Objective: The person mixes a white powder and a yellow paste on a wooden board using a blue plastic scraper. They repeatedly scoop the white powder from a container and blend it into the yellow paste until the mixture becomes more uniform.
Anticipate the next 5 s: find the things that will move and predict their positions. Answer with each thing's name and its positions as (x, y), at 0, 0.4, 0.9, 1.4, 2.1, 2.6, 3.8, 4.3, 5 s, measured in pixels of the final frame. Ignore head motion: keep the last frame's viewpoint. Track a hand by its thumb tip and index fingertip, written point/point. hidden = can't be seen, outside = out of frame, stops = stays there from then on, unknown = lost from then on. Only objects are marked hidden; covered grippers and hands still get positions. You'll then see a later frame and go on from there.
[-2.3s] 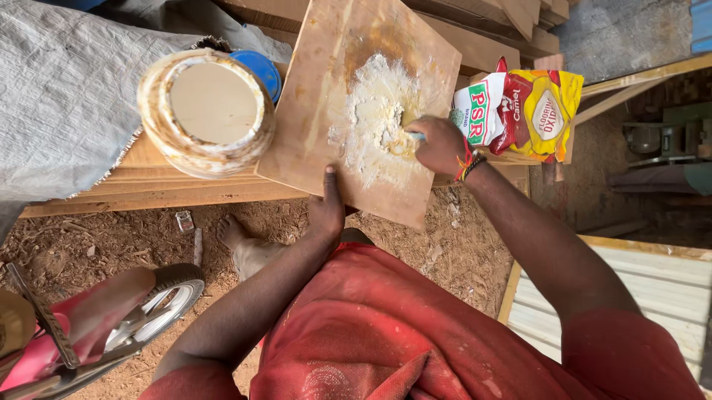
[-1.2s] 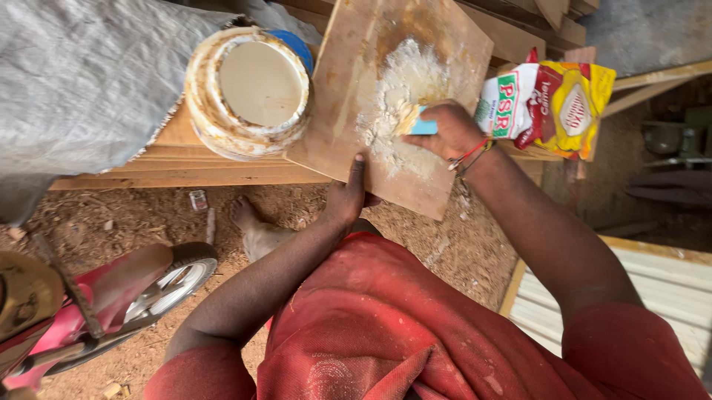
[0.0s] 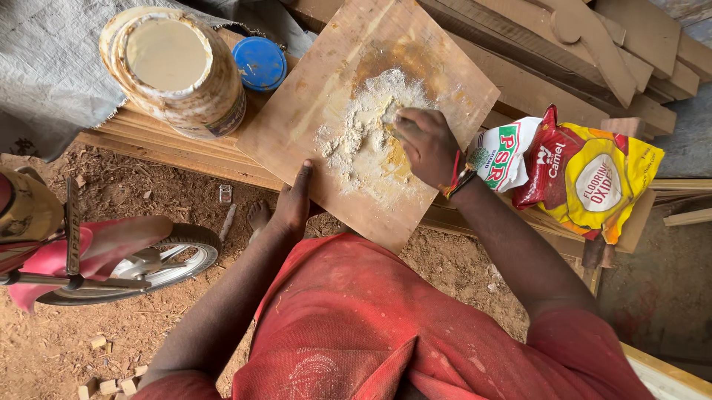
square wooden board: (369, 113) (368, 118) (369, 119) (371, 117) (365, 114) (348, 105) (345, 111) (350, 113) (354, 113)
blue plastic scraper: (393, 124) (412, 132) (365, 137) (413, 153) (395, 131) (376, 126) (333, 169) (315, 154) (319, 136)
left hand: (305, 162)/(314, 166) (302, 167)/(313, 170) (304, 165)/(318, 170) (306, 165)/(317, 165) (299, 163)/(311, 167) (291, 156)/(312, 170) (286, 154)/(315, 180) (284, 158)/(320, 181) (273, 157)/(320, 175)
right hand: (406, 139)/(398, 124) (445, 155)/(436, 148) (391, 141)/(375, 130) (417, 167)/(408, 143) (400, 142)/(397, 126) (379, 140)/(380, 127) (333, 154)/(342, 157) (316, 136)/(323, 142) (337, 141)/(328, 134)

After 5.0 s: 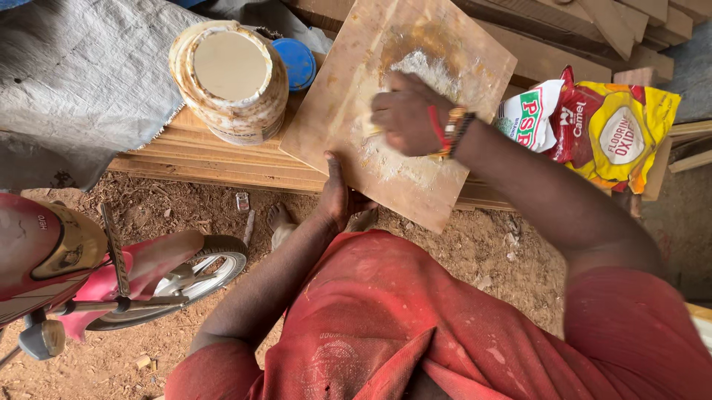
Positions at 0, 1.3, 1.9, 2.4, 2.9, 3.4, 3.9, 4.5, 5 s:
square wooden board: (398, 102) (396, 101) (388, 99) (382, 95) (390, 91) (392, 97) (381, 91) (377, 94) (394, 95)
blue plastic scraper: (375, 129) (448, 58) (448, 113) (445, 138) (413, 169) (444, 75) (431, 112) (434, 108) (416, 94)
left hand: (326, 154)/(362, 167) (326, 157)/(356, 165) (322, 155)/(357, 175) (319, 152)/(361, 183) (325, 151)/(363, 177) (328, 154)/(365, 170) (320, 149)/(358, 168) (317, 149)/(354, 171) (324, 150)/(355, 164)
right hand: (393, 132)/(383, 126) (457, 61)/(453, 65) (464, 114)/(455, 99) (455, 144)/(453, 133) (424, 165)/(418, 159) (460, 79)/(445, 73) (443, 122)/(436, 108) (443, 101)/(443, 101) (439, 109)/(422, 90)

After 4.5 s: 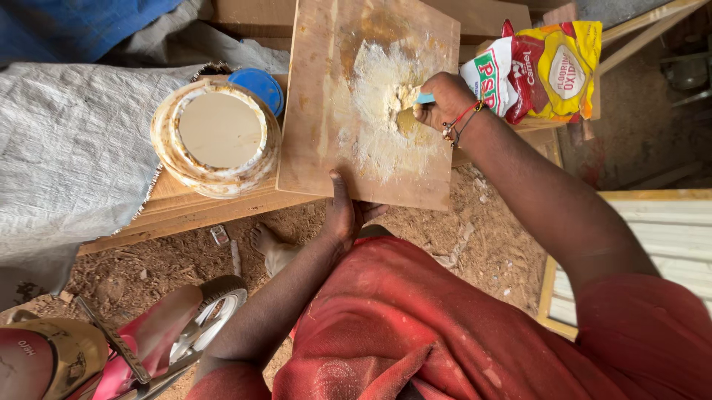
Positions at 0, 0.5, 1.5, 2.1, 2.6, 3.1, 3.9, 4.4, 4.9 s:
square wooden board: (370, 102) (384, 98) (391, 100) (375, 100) (375, 100) (390, 95) stops
blue plastic scraper: (417, 98) (409, 93) (421, 96) (417, 117) (413, 75) (439, 115) (413, 100) (418, 106) (421, 106)
left hand: (333, 174)/(363, 181) (339, 173)/(361, 173) (349, 174)/(366, 177) (336, 171)/(363, 179) (334, 172)/(361, 179) (344, 169)/(368, 174) stops
right hand: (425, 89)/(424, 89) (433, 101)/(415, 88) (448, 97)/(417, 93) (421, 121)/(421, 126) (420, 84)/(411, 76) (457, 120)/(433, 110) (441, 108)/(417, 97) (438, 115)/(423, 98) (435, 77)/(413, 73)

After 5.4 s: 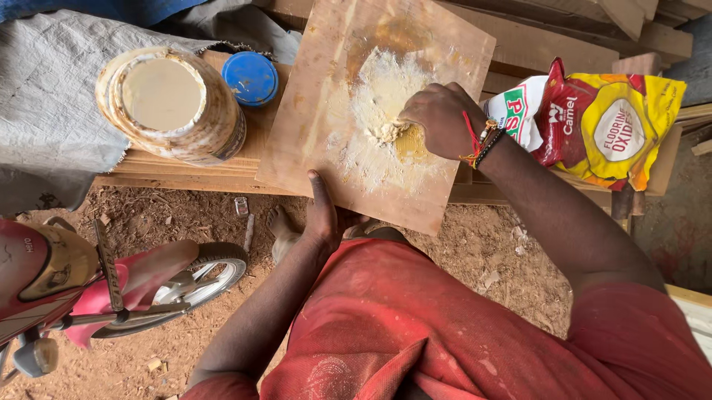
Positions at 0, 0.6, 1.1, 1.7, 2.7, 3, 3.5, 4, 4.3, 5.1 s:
square wooden board: (378, 107) (375, 110) (383, 111) (380, 106) (356, 100) (355, 95) (351, 99) (361, 101) (362, 101) (376, 104)
blue plastic scraper: (399, 123) (417, 175) (401, 148) (417, 176) (403, 131) (388, 159) (390, 106) (394, 148) (405, 111) (389, 112)
left hand: (309, 173)/(344, 182) (306, 174)/(340, 190) (313, 178)/(346, 186) (312, 171)/(344, 182) (295, 166)/(338, 181) (296, 162)/(343, 180) (292, 161)/(339, 179) (302, 166)/(345, 184) (304, 168)/(346, 184) (307, 170)/(348, 185)
right hand: (432, 123)/(406, 121) (438, 182)/(419, 176) (416, 146)/(404, 147) (431, 199)/(424, 180) (420, 140)/(404, 124) (399, 171)/(394, 160) (406, 105)/(390, 97) (391, 140)/(394, 141) (402, 114)/(398, 106) (403, 141)/(382, 121)

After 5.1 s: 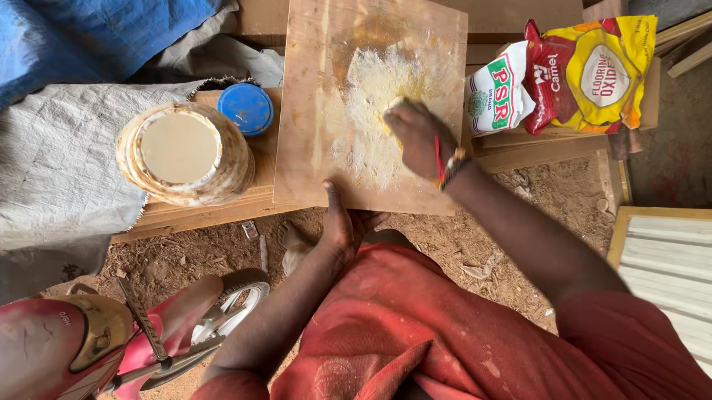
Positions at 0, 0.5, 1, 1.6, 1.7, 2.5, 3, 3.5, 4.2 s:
square wooden board: (372, 102) (370, 100) (371, 98) (367, 93) (370, 93) (356, 88) (360, 85) (353, 89) (348, 90)
blue plastic scraper: (392, 109) (392, 105) (400, 96) (389, 111) (393, 143) (393, 99) (417, 84) (380, 188) (372, 171)
right hand: (412, 134)/(387, 119) (419, 120)/(392, 103) (419, 118)/(401, 95) (408, 137)/(389, 119) (421, 161)/(396, 146) (409, 123)/(392, 98) (436, 98)/(417, 78) (402, 185)/(383, 166) (394, 181)/(374, 164)

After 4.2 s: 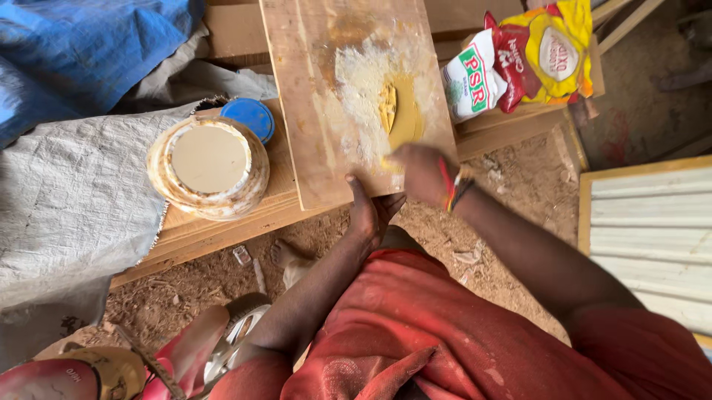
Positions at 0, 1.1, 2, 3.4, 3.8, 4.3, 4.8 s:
blue plastic scraper: (392, 162) (387, 86) (409, 127) (414, 96) (390, 157) (394, 116) (397, 61)
right hand: (414, 169)/(392, 156) (406, 111)/(387, 91) (417, 157)/(400, 144) (439, 97)/(421, 85) (415, 159)/(394, 148) (409, 123)/(393, 113) (399, 87)/(386, 75)

